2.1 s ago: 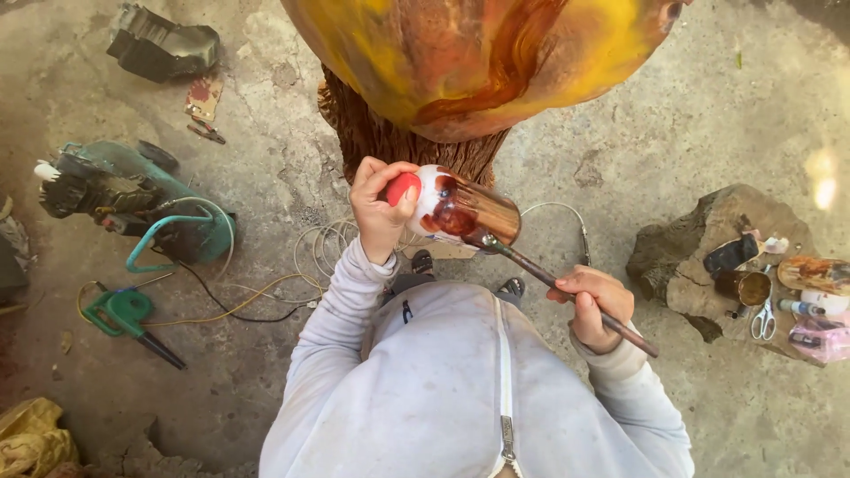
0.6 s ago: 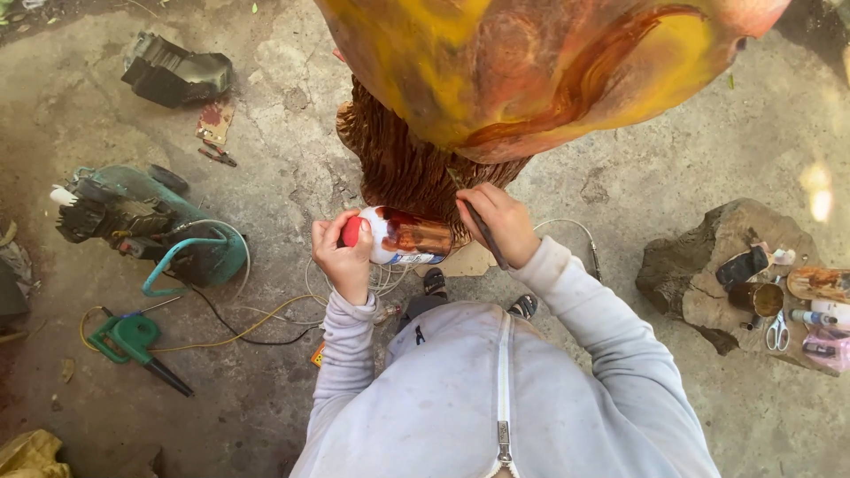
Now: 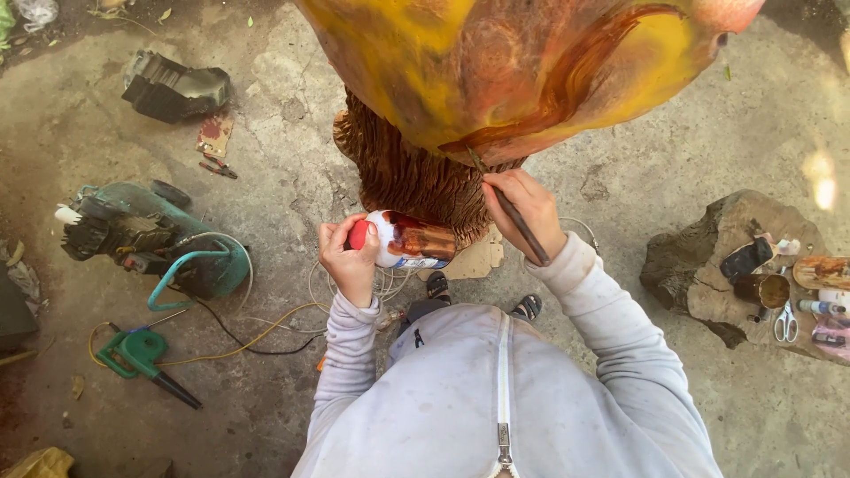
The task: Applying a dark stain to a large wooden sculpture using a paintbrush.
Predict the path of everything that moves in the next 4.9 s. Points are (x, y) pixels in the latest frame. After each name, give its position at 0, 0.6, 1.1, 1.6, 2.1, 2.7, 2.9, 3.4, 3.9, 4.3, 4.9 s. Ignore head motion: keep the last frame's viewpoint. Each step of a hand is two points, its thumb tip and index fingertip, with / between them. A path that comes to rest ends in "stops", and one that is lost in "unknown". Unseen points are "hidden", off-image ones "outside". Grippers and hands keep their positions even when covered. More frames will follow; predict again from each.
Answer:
stained white plastic bottle with red cap: (404, 240) (416, 240) (413, 240) (421, 239) (421, 240) (417, 243) (421, 243) (426, 240) (425, 242) (422, 240) (403, 245)
long dark-handled paintbrush: (510, 208) (560, 232) (502, 200) (595, 208) (541, 192) (572, 179) (628, 143) (581, 171) (637, 137) (514, 196) (476, 211)
left hand: (372, 225)/(363, 216) (386, 222)/(377, 212) (382, 223)/(373, 214) (391, 221)/(381, 211) (391, 221)/(383, 212) (387, 224)/(379, 214) (391, 224)/(382, 215) (397, 221)/(388, 211) (396, 223)/(387, 213) (391, 222)/(383, 212) (371, 231)/(362, 222)
right hand: (485, 186)/(480, 181) (524, 193)/(520, 189) (479, 180)/(472, 178) (562, 172)/(557, 167) (512, 169)/(508, 166) (542, 163)/(541, 162) (586, 125)/(587, 125) (552, 157)/(555, 158) (619, 114)/(620, 100) (507, 183)/(508, 186) (472, 194)/(471, 199)

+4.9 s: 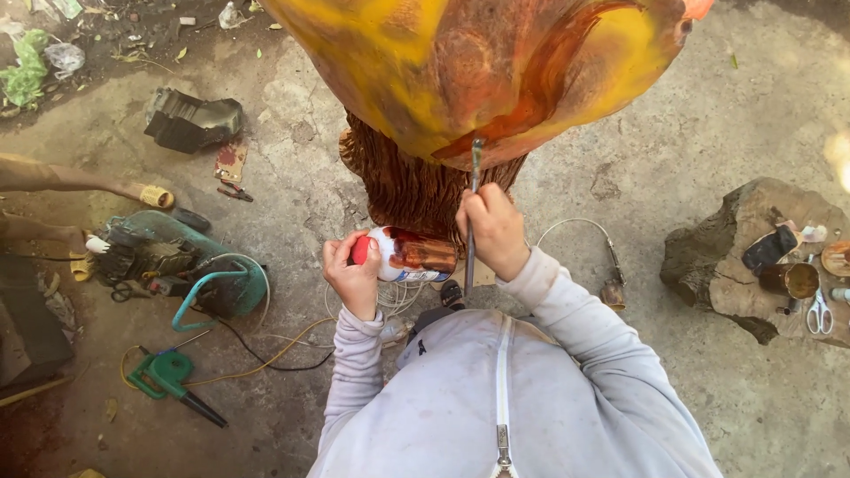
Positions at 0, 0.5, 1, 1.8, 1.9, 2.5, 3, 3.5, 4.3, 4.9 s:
stained white plastic bottle with red cap: (405, 254) (401, 257) (389, 263) (387, 263) (389, 263) (397, 258) (405, 255) (409, 253) (416, 248) (425, 245)
long dark-handled paintbrush: (473, 216) (470, 224) (439, 225) (458, 226) (451, 235) (525, 224) (544, 211) (541, 185) (607, 152) (651, 132)
left hand: (373, 242)/(364, 234) (368, 245)/(357, 237) (358, 254)/(346, 246) (355, 255)/(344, 248) (358, 254)/(347, 246) (366, 247)/(355, 239) (374, 243)/(363, 234) (378, 240)/(369, 231) (385, 232)/(377, 222) (395, 228)/(386, 218)
right hand: (467, 199)/(467, 204) (458, 206)/(458, 210) (432, 217)/(435, 216) (444, 217)/(447, 219) (439, 221)/(442, 224) (510, 201)/(504, 202) (535, 191)/(531, 189) (535, 178)/(531, 176) (591, 119)/(583, 126) (642, 82)/(627, 97)

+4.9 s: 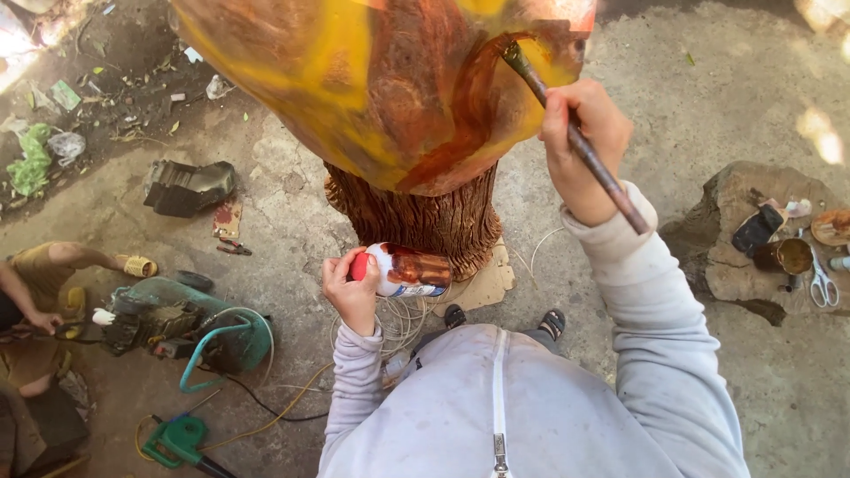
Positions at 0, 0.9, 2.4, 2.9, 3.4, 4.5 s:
stained white plastic bottle with red cap: (402, 271) (543, 247) (645, 227) (649, 224) (663, 227) (683, 211)
long dark-handled paintbrush: (574, 137) (751, 322) (799, 273) (818, 276) outside hidden
left hand: (371, 258)/(361, 251) (523, 224)/(519, 212) (636, 219)/(628, 210) (639, 212)/(630, 209) (644, 205)/(639, 206) (656, 193)/(659, 186)
right hand: (554, 95)/(546, 109) (758, 306)/(749, 307) (809, 270)/(794, 272) (833, 276)/(819, 278) outside (822, 434)/(816, 437)

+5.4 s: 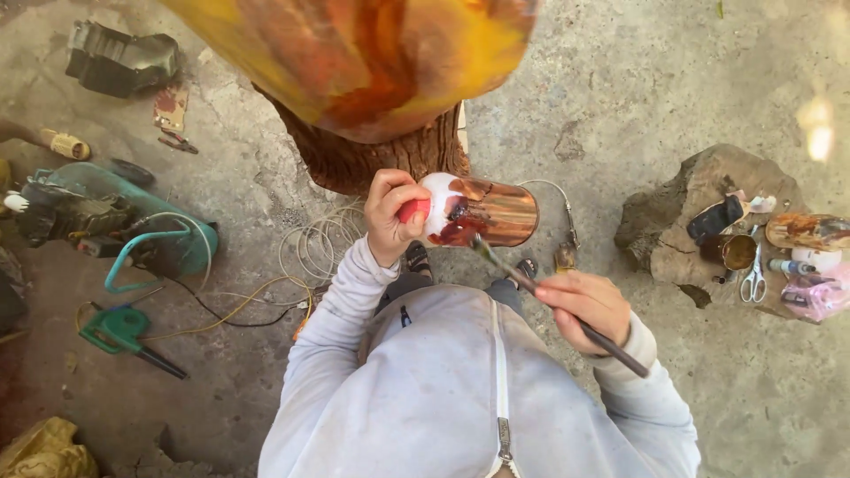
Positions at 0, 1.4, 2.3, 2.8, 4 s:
stained white plastic bottle with red cap: (471, 212) (361, 211) (358, 212) (351, 213) (361, 212)
long dark-handled paintbrush: (555, 303) (462, 148) (486, 174) (475, 195) (476, 183)
left hand: (424, 214)/(427, 193) (309, 211)/(310, 197) (309, 211)/(309, 197) (303, 214)/(302, 200) (312, 211)/(311, 197)
right hand: (562, 308)/(540, 297) (440, 126)/(428, 112) (485, 163)/(483, 151) (465, 177)/(457, 166) (476, 169)/(472, 159)

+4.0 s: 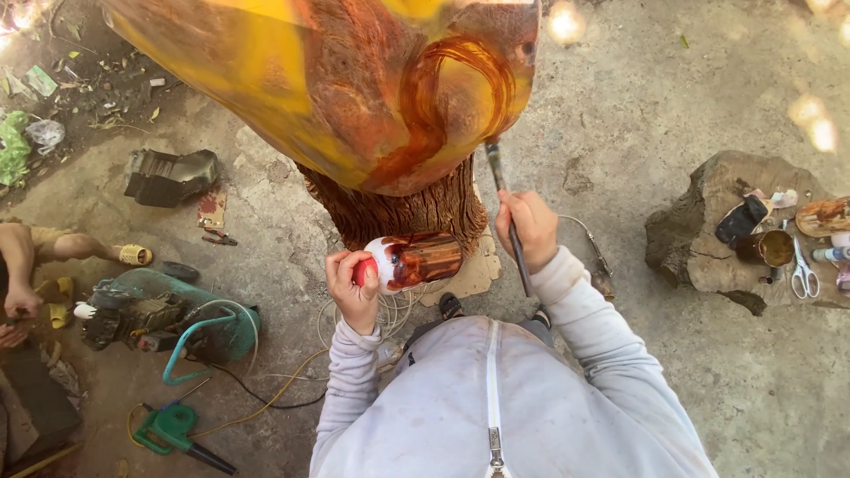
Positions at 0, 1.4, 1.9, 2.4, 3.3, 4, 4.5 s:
stained white plastic bottle with red cap: (410, 262) (421, 261) (415, 259) (430, 263) (652, 226) (684, 230) (704, 226)
long dark-handled paintbrush: (509, 218) (527, 149) (526, 208) (525, 210) (798, 316) (780, 296) (787, 292)
left hand: (369, 267)/(365, 256) (367, 254)/(373, 249) (362, 254)/(366, 248) (382, 253)/(384, 246) (643, 213)/(622, 199) (684, 218)/(663, 208) (705, 210)/(685, 204)
right hand: (506, 205)/(500, 198) (515, 135)/(506, 121) (525, 196)/(518, 184) (520, 191)/(514, 184) (805, 309)/(797, 307) (789, 293)/(779, 292) (794, 289)/(783, 289)

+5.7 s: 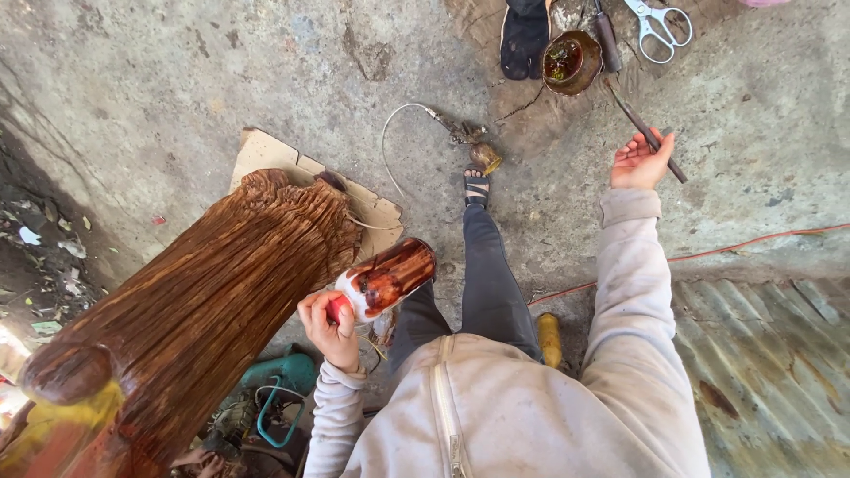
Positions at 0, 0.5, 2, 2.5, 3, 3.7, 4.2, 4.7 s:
stained white plastic bottle with red cap: (384, 280) (382, 288) (335, 323) (270, 424) outside outside outside outside
long dark-handled paintbrush: (645, 130) (597, 97) (673, 151) (492, 342) outside outside outside outside
left hand: (346, 304)/(338, 296) (338, 314)/(335, 306) (288, 360)/(296, 358) (217, 461)/(233, 442) outside outside outside outside
right hand: (675, 133)/(654, 130) (600, 81)/(593, 78) (680, 155)/(669, 153) (502, 339)/(493, 327) outside outside outside outside

